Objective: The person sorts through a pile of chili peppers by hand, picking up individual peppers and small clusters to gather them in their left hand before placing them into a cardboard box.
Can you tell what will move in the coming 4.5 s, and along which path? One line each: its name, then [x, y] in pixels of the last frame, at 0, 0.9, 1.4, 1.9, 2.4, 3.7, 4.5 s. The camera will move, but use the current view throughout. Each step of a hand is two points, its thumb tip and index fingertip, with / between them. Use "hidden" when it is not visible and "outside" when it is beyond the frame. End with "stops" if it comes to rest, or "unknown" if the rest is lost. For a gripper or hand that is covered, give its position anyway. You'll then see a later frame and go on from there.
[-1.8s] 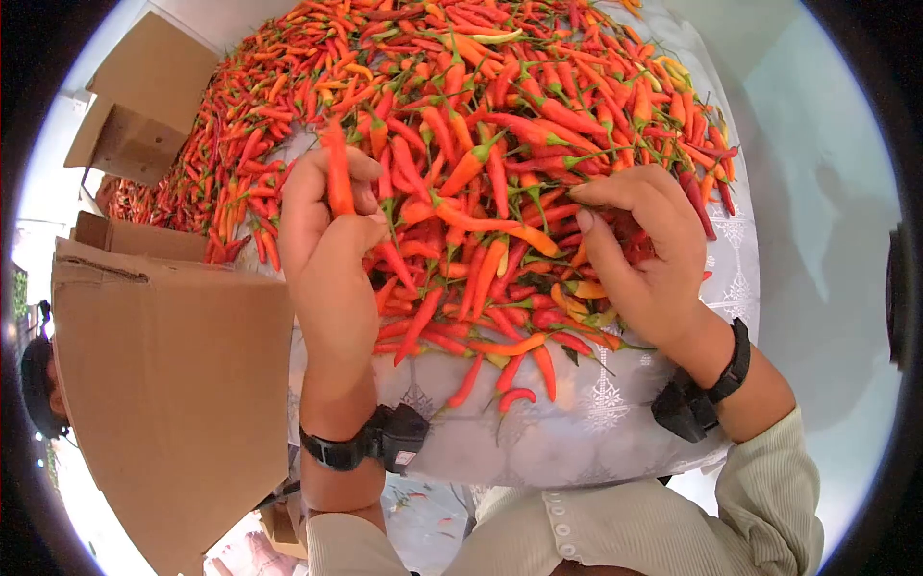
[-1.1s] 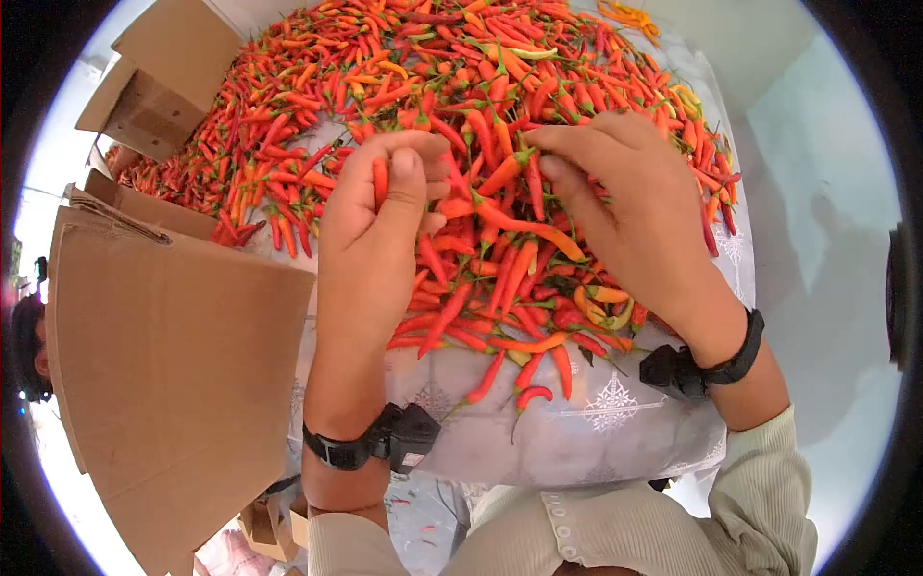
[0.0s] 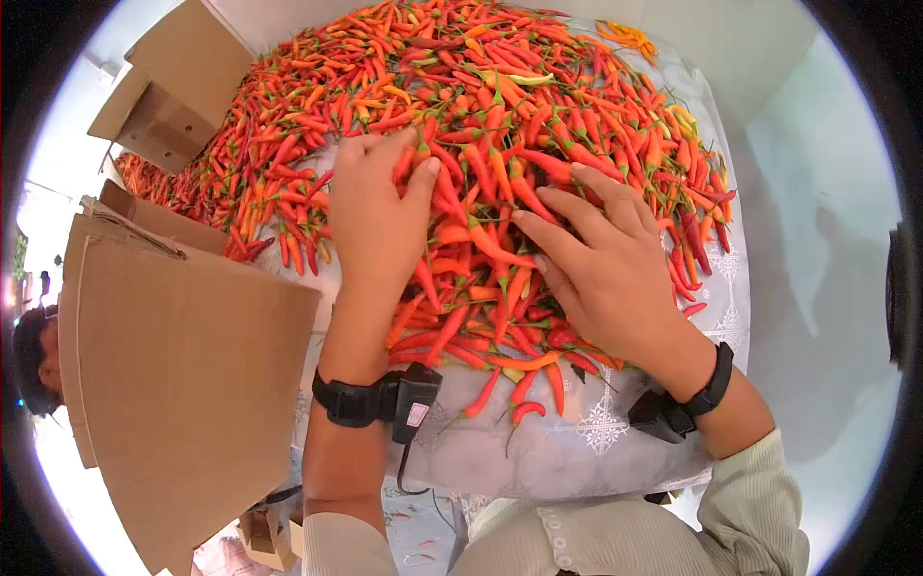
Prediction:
bunch of red and orange chilies: [402, 164] [322, 196] [403, 217] [470, 252] [496, 275] [476, 251] [495, 272]
bunch of green-stemmed chilies: hidden hidden hidden hidden [567, 297] [583, 249] [590, 272]
left hand: [428, 159]/[404, 139] [356, 164]/[347, 165] [432, 215]/[412, 201] [519, 259]/[513, 240] [546, 299]/[530, 260] [500, 241]/[461, 235] [544, 269]/[537, 251]
right hand: [562, 252]/[537, 222] [545, 285]/[521, 252] [554, 272]/[564, 262] [563, 270]/[553, 245] [561, 287]/[566, 258] [566, 255]/[564, 227] [550, 282]/[556, 234]

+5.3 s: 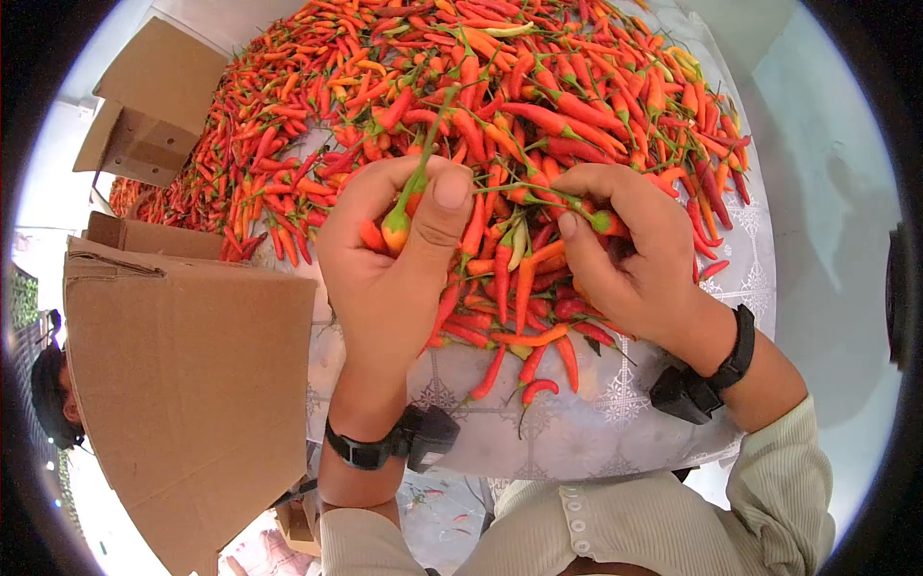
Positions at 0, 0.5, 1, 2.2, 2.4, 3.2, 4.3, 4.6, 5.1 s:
bunch of red and orange chilies: [392, 230] [441, 243] [459, 240] [318, 198] [318, 211] [312, 227] [347, 220] [371, 227] [374, 229]
bunch of green-stemmed chilies: [606, 223] [608, 236] [595, 248] [618, 231] stops
left hand: [467, 182]/[449, 179] [505, 225]/[491, 201] [484, 224]/[478, 196] [361, 168]/[346, 189] [358, 194]/[326, 222] [360, 205]/[354, 200] [400, 221]/[366, 207] [415, 244]/[382, 218] [400, 229]/[365, 236]
right hand: [572, 223]/[570, 186] [565, 230]/[570, 199] [554, 250]/[556, 215] [568, 207]/[559, 186] [566, 209]/[557, 187] [563, 213]/[553, 196] [570, 215]/[564, 195] stops

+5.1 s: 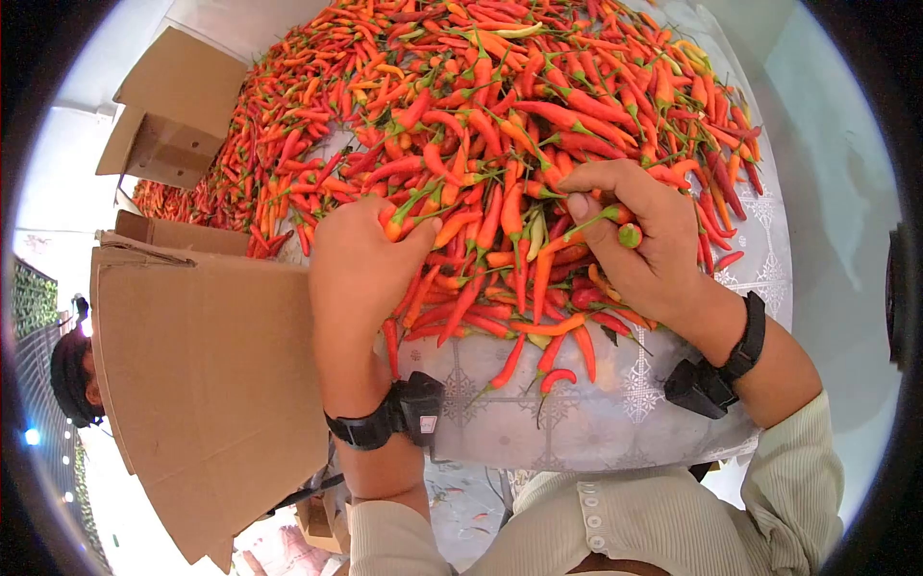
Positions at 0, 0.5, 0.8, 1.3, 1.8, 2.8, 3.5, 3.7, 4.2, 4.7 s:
bunch of red and orange chilies: [397, 223] [409, 242] [416, 215] [400, 201] [410, 197] [328, 216] [390, 276] [405, 287] [471, 240] [432, 212]
bunch of green-stemmed chilies: [625, 225] [625, 226] [623, 227] [672, 206] [679, 194] [757, 139] [599, 327] [555, 371] [594, 282] [651, 223]
long red-orange chili: hidden hidden [509, 264] [532, 193] [547, 170] [704, 79] hidden hidden hidden hidden
left hand: [421, 224]/[388, 231] [451, 260]/[419, 260] [470, 216]/[462, 200] [447, 194]/[445, 177] [459, 184]/[456, 175] [356, 157]/[360, 159] [427, 314]/[394, 274] [415, 330]/[386, 287] [509, 268]/[474, 262] [495, 190]/[488, 185]
right hand: [581, 203]/[571, 186] [580, 205]/[570, 188] [577, 212]/[563, 183] [616, 179]/[587, 167] [643, 148]/[592, 146] [738, 92]/[731, 75] [548, 319]/[530, 299] [555, 363]/[524, 335] [583, 271]/[570, 246] [614, 196]/[601, 170]

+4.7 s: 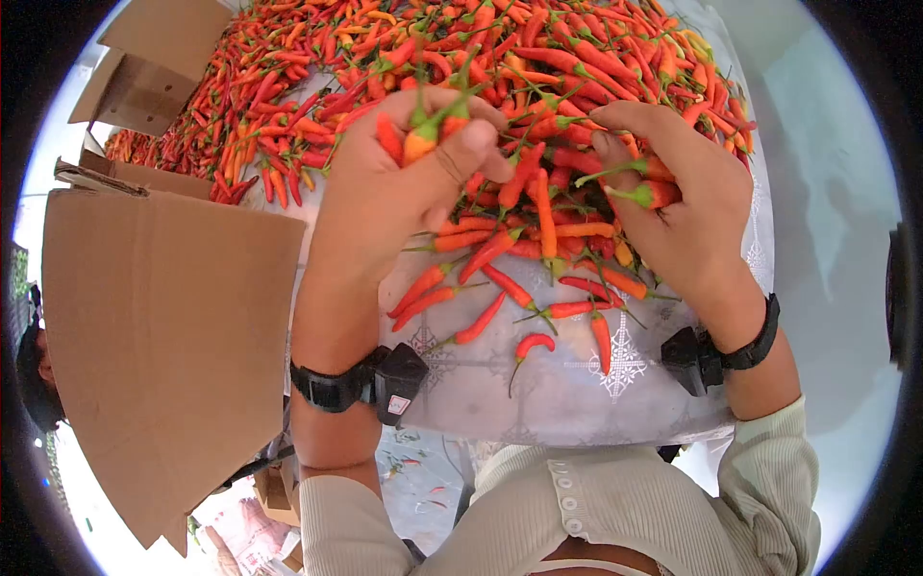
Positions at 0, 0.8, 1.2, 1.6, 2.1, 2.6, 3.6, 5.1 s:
bunch of red and orange chilies: [420, 140] [405, 226] [409, 231] [405, 211] [464, 243] [502, 170] [469, 139] [333, 111]
bunch of green-stemmed chilies: [653, 183] [593, 248] [634, 189] [656, 185] [595, 237] [621, 176] [690, 158] [616, 182]
left hand: [495, 120]/[484, 120] [418, 260]/[404, 214] [406, 262]/[391, 226] [415, 214]/[423, 185] [462, 200]/[491, 136] [597, 194]/[550, 143] [530, 146]/[515, 135] [364, 105]/[378, 84]
right hand: [615, 151]/[607, 121] [571, 228]/[557, 193] [593, 164]/[593, 117] [604, 156]/[605, 115] [564, 235]/[538, 157] [576, 178]/[573, 142] [642, 133]/[624, 140] [571, 174]/[564, 158]

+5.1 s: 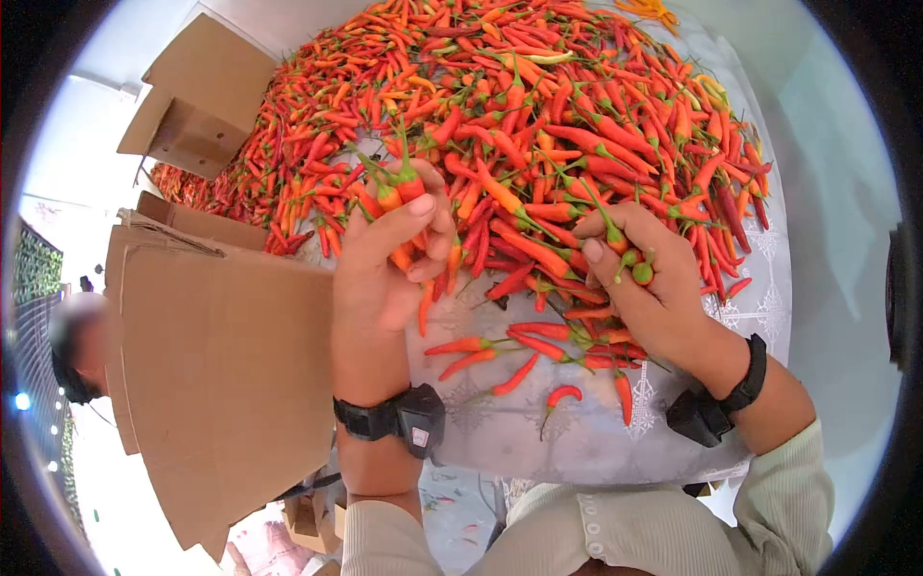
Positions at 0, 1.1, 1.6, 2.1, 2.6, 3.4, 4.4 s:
bunch of red and orange chilies: [391, 199] [415, 209] [413, 208] [364, 204] [426, 223] [485, 231] [380, 193]
bunch of green-stemmed chilies: [630, 255] [627, 258] [625, 257] [625, 257] [625, 258] [634, 297] [648, 225]
curved red chili: hidden hidden hidden hidden hidden [549, 252] [618, 198]
left hand: [417, 196]/[427, 173] [432, 220]/[411, 205] [420, 212]/[446, 194] [411, 197]/[399, 191] [465, 233]/[452, 224] [521, 248]/[514, 225] [416, 176]/[404, 187]
right hand: [592, 250]/[587, 236] [588, 253]/[585, 242] [587, 252]/[586, 243] [587, 253]/[586, 243] [587, 255]/[585, 241] [591, 277]/[590, 242] [620, 215]/[609, 196]

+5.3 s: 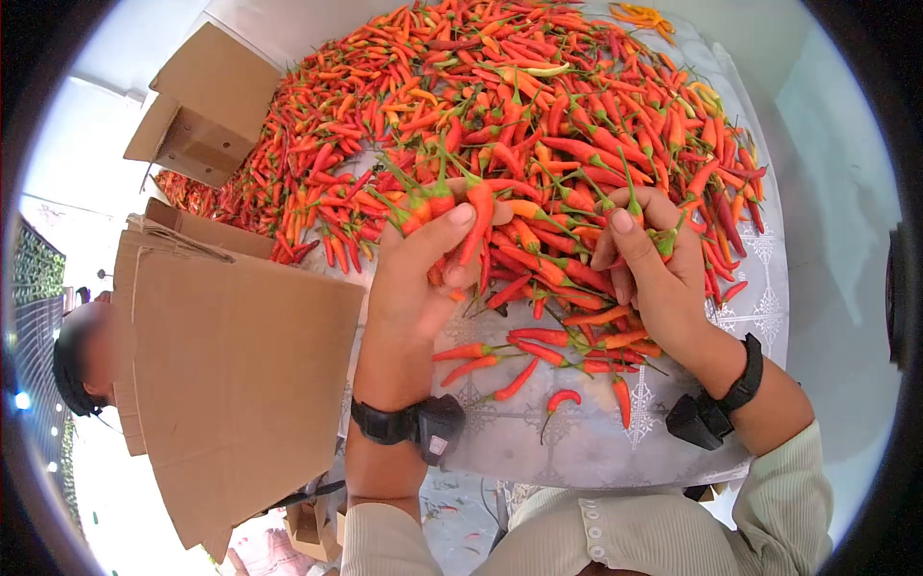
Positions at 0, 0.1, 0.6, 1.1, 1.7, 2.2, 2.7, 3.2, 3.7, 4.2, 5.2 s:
bunch of red and orange chilies: [430, 210] [437, 212] [452, 218] [406, 205] [346, 210] [393, 210] [399, 210] [398, 209] [406, 210] [482, 229] [389, 220]
bunch of green-stemmed chilies: [642, 226] [641, 226] [638, 230] [635, 225] [638, 225] [636, 228] [643, 223] [642, 225] [641, 227] [632, 256] [636, 242]
curved red chili: [607, 212] [605, 210] [611, 214] [614, 211] [616, 213] [612, 215] [621, 208] [620, 210] [619, 213] [615, 257] hidden
plump red chili: hidden hidden hidden hidden hidden hidden hidden hidden hidden [544, 255] [642, 243]
left hand: [456, 204]/[474, 185] [461, 210]/[479, 193] [486, 221]/[493, 192] [412, 194]/[445, 184] [374, 200]/[357, 195] [433, 214]/[419, 190] [415, 232]/[444, 182] [434, 214]/[414, 205] [448, 219]/[428, 211] [527, 241]/[524, 222] [427, 229]/[408, 210]
right hand: [619, 216]/[603, 208] [609, 217]/[600, 208] [600, 227]/[602, 214] [605, 219]/[602, 213] [607, 228]/[605, 216] [602, 224]/[602, 218] [614, 215]/[611, 207] [610, 218]/[608, 206] [610, 218]/[605, 205] [575, 276]/[588, 229] [599, 243]/[602, 229]

